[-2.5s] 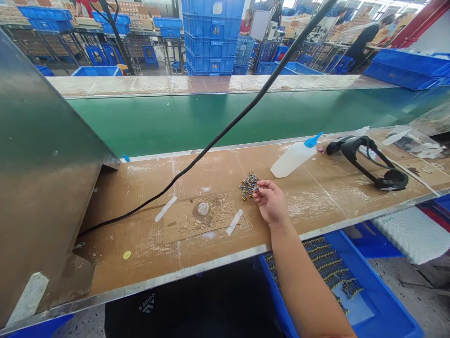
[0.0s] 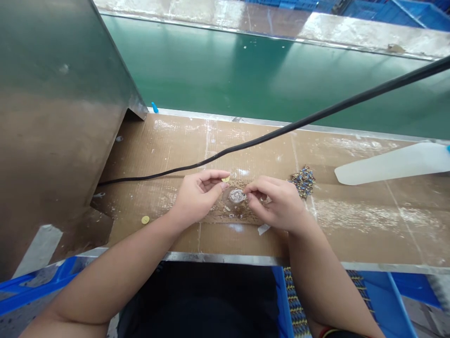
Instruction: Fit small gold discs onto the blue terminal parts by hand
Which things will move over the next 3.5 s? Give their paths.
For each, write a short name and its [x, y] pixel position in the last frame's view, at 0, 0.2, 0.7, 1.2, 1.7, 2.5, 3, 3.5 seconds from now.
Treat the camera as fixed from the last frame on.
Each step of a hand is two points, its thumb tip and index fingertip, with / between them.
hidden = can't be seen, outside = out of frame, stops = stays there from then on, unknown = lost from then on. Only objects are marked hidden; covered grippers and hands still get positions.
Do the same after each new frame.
small blue terminal part: [243, 193] [243, 193] [244, 187] [235, 179] [233, 179] [233, 180] [240, 181] [235, 187]
left hand: [230, 185]/[231, 177] [228, 183]/[231, 175] [230, 183]/[226, 180] [231, 174]/[225, 176] [233, 178]/[227, 180] [230, 182]/[230, 178] [232, 183]/[234, 183] [229, 185]/[231, 187]
right hand: [252, 194]/[246, 198] [252, 193]/[246, 198] [253, 189]/[247, 190] [239, 187]/[236, 180] [238, 187]/[233, 183] [239, 186]/[232, 184] [247, 184]/[244, 180] [238, 189]/[237, 189]

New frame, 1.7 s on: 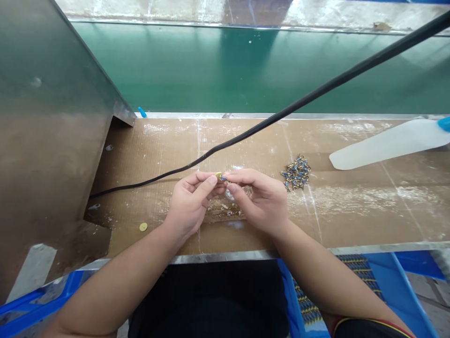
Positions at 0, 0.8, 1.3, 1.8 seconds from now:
right hand: [231, 185]/[225, 182] [232, 184]/[223, 184] [239, 181]/[235, 178] [230, 187]/[229, 188]

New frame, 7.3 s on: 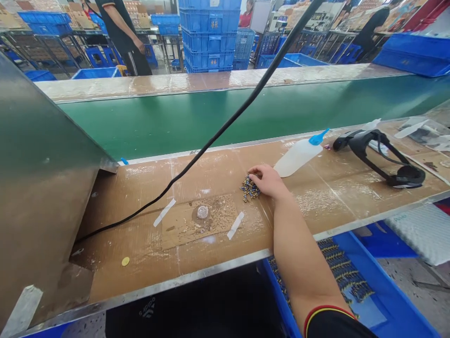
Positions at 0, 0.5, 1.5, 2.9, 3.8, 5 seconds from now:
small blue terminal part: hidden hidden [200, 205] [198, 205] [189, 200] [190, 199]
small gold disc: hidden [143, 289] [190, 200] stops
right hand: [250, 176]/[247, 174] [249, 175]/[247, 173] [207, 203]/[201, 207] [205, 203]/[200, 207] [196, 204]/[188, 203] [200, 202]/[187, 203]

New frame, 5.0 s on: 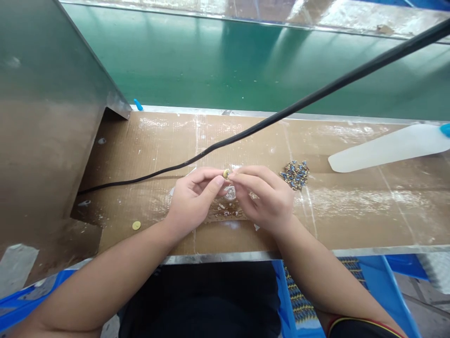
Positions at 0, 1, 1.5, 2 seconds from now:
small blue terminal part: [229, 175] [231, 188] [234, 184] [230, 186]
left hand: [227, 176]/[230, 175] [231, 185]/[230, 189] [229, 184]/[232, 190] [229, 183]/[222, 196]
right hand: [240, 182]/[226, 180] [235, 184]/[230, 184] [236, 183]/[231, 180] [232, 186]/[227, 183]

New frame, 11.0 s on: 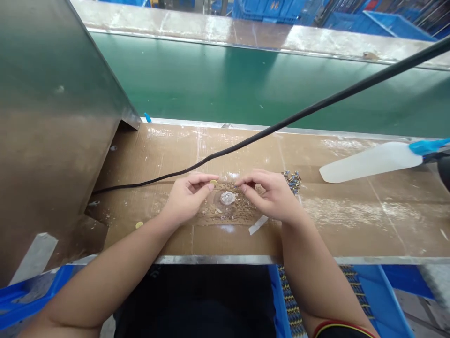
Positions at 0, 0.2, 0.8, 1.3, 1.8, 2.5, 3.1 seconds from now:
small blue terminal part: [236, 185] [230, 198] [227, 199] [229, 197] [220, 186] stops
left hand: [217, 185]/[220, 179] [213, 182]/[216, 178] [216, 181]/[217, 182] [214, 179]/[215, 180] [218, 180]/[216, 186] [219, 182]/[217, 189] [212, 180]/[220, 186]
right hand: [243, 187]/[236, 189] [239, 198]/[234, 202] [237, 199]/[230, 203] [238, 197]/[232, 202] [225, 191]/[221, 192] [223, 191]/[218, 193] [223, 190]/[217, 191]

